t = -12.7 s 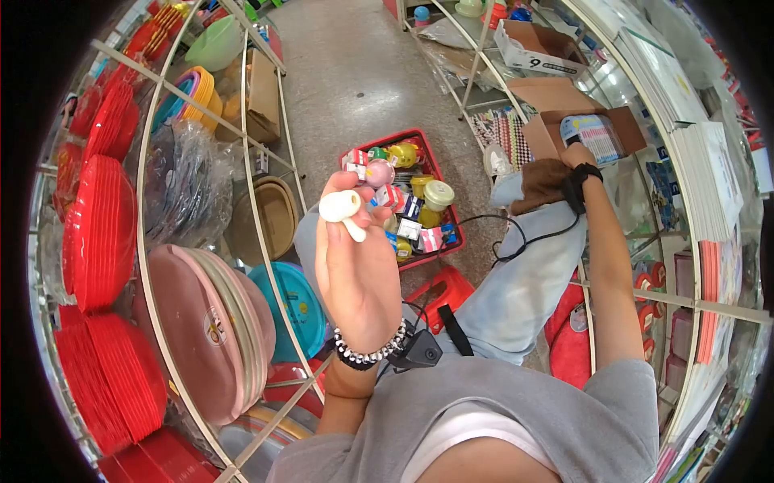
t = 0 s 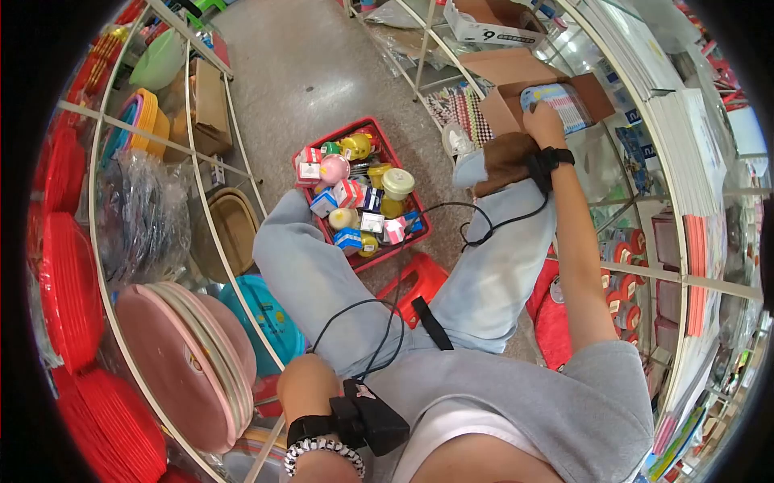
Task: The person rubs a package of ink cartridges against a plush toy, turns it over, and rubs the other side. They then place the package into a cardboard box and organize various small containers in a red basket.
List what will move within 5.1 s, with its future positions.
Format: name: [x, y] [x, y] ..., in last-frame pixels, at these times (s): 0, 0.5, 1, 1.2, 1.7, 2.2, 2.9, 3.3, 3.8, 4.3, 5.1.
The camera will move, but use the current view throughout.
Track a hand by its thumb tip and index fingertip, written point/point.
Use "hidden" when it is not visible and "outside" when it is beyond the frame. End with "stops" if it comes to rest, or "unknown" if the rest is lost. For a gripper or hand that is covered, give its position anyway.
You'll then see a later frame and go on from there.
blue blister pack of ink cartridges: hidden hidden hidden hidden hidden hidden [377, 164] [360, 203] [323, 248] [296, 327] [305, 442]
brown cleaning cloth: [505, 162] [485, 149] [460, 134] [448, 128] [446, 122] [431, 88] [431, 125] [405, 203] [360, 244] [351, 314] [365, 390]

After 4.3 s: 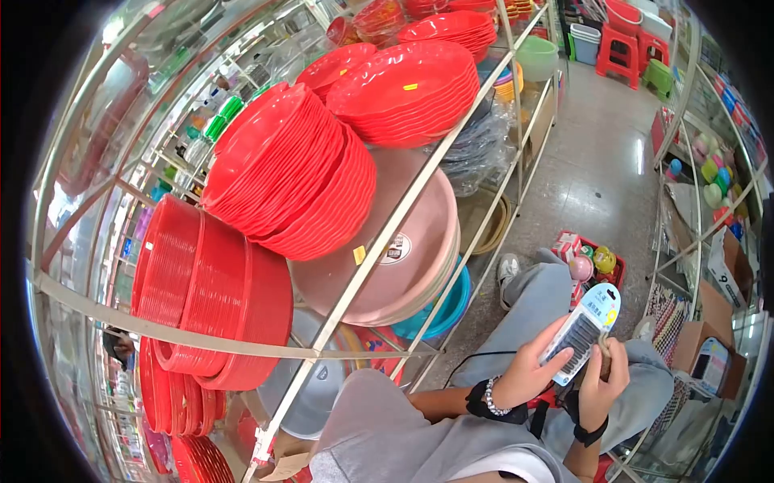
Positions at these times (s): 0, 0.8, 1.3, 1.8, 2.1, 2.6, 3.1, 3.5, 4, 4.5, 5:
blue blister pack of ink cartridges: [580, 333] [568, 390] [584, 342] [596, 357] [581, 365] [572, 343] [579, 345] [580, 347] [578, 345] [576, 343] [579, 349]
brown cleaning cloth: [603, 357] [589, 398] [572, 407] [602, 388] [604, 383] [586, 386] [588, 390] [591, 395] [598, 394] [602, 393] [594, 390]
left hand: [570, 354]/[570, 316] [543, 421]/[576, 370] [578, 386]/[585, 320] [589, 383]/[592, 330] [580, 380]/[585, 341] [561, 341]/[580, 322] [560, 334]/[591, 324] [565, 349]/[591, 321] unknown
right hand: [598, 351]/[606, 343] [584, 389]/[593, 381] [562, 395]/[573, 389] [577, 394]/[594, 387] [567, 393]/[585, 382] [544, 408]/[558, 397] [551, 404]/[565, 394] [555, 404]/[571, 396] [556, 401]/[570, 389] [567, 393]/[582, 383] [582, 386]/[598, 378]

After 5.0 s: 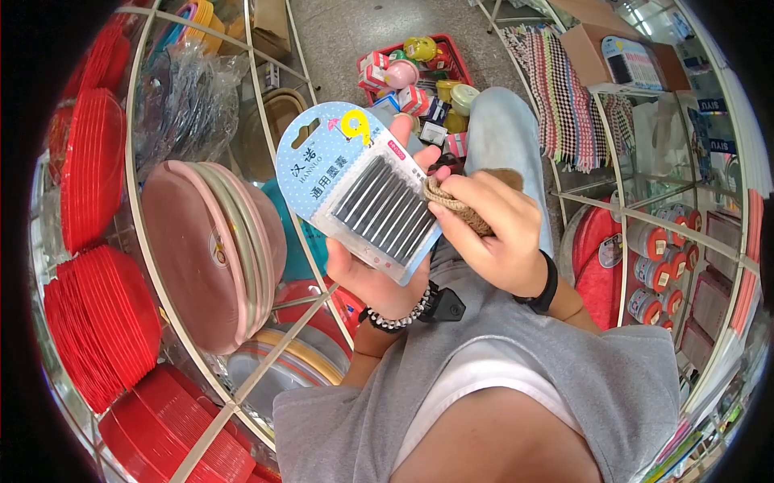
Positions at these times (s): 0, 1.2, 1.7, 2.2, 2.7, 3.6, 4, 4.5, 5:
blue blister pack of ink cartridges: [360, 188] [364, 191] [372, 199] [372, 196] [391, 181] [402, 172] [405, 185] [414, 181] [421, 167]
brown cleaning cloth: [463, 205] [463, 213] [489, 202] [490, 210] [486, 210] [491, 206] [473, 200] [474, 203] [464, 216]
left hand: [311, 239]/[366, 135] [339, 246]/[362, 135] [351, 257]/[361, 145] [344, 240]/[370, 140] [361, 228]/[387, 136] [373, 213]/[407, 133] [373, 224]/[411, 140] [394, 222]/[427, 141] [410, 214]/[437, 136]
right hand: [439, 214]/[448, 189] [434, 224]/[442, 201] [428, 242]/[438, 220] [425, 257]/[430, 238] [425, 257]/[427, 236] [421, 252]/[425, 233] [444, 202]/[456, 179] [446, 205]/[460, 179] [438, 224]/[452, 199]

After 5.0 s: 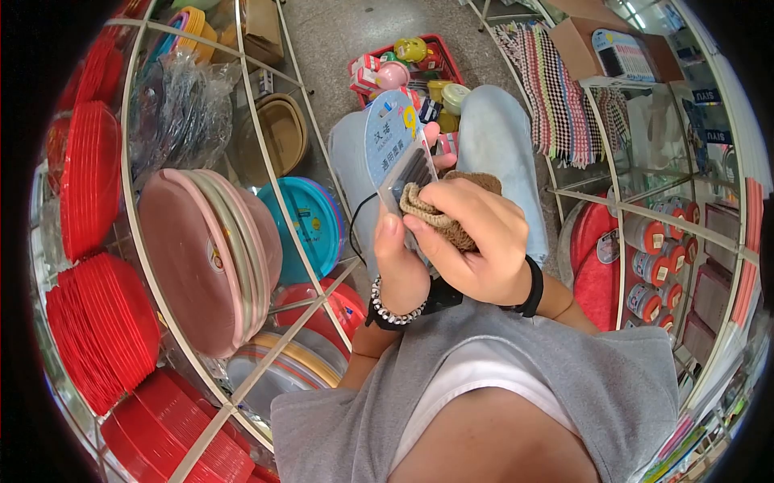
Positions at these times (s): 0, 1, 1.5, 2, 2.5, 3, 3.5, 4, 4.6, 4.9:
blue blister pack of ink cartridges: [398, 167] [374, 184] [395, 192] [407, 171] [415, 170] [419, 168] [422, 175] [414, 190] [418, 185] [409, 190]
brown cleaning cloth: [443, 214] [453, 231] [466, 201] [448, 212] [445, 221] [472, 191] [450, 225] [478, 212] [470, 221] [461, 212]
left hand: [385, 214]/[416, 136] [341, 233]/[381, 137] [334, 245]/[386, 185] [366, 231]/[414, 180] [381, 225]/[426, 178] [384, 225]/[426, 190] [384, 232]/[422, 183] [383, 244]/[418, 185] [395, 240]/[423, 184] [391, 236]/[415, 180]
right hand: [417, 223]/[429, 198] [425, 245]/[430, 221] [447, 200]/[447, 165] [434, 209]/[424, 180] [423, 213]/[416, 194] [421, 231]/[407, 218] [439, 224]/[430, 200] [449, 207]/[444, 182] [449, 204]/[436, 187] [439, 206]/[430, 188]

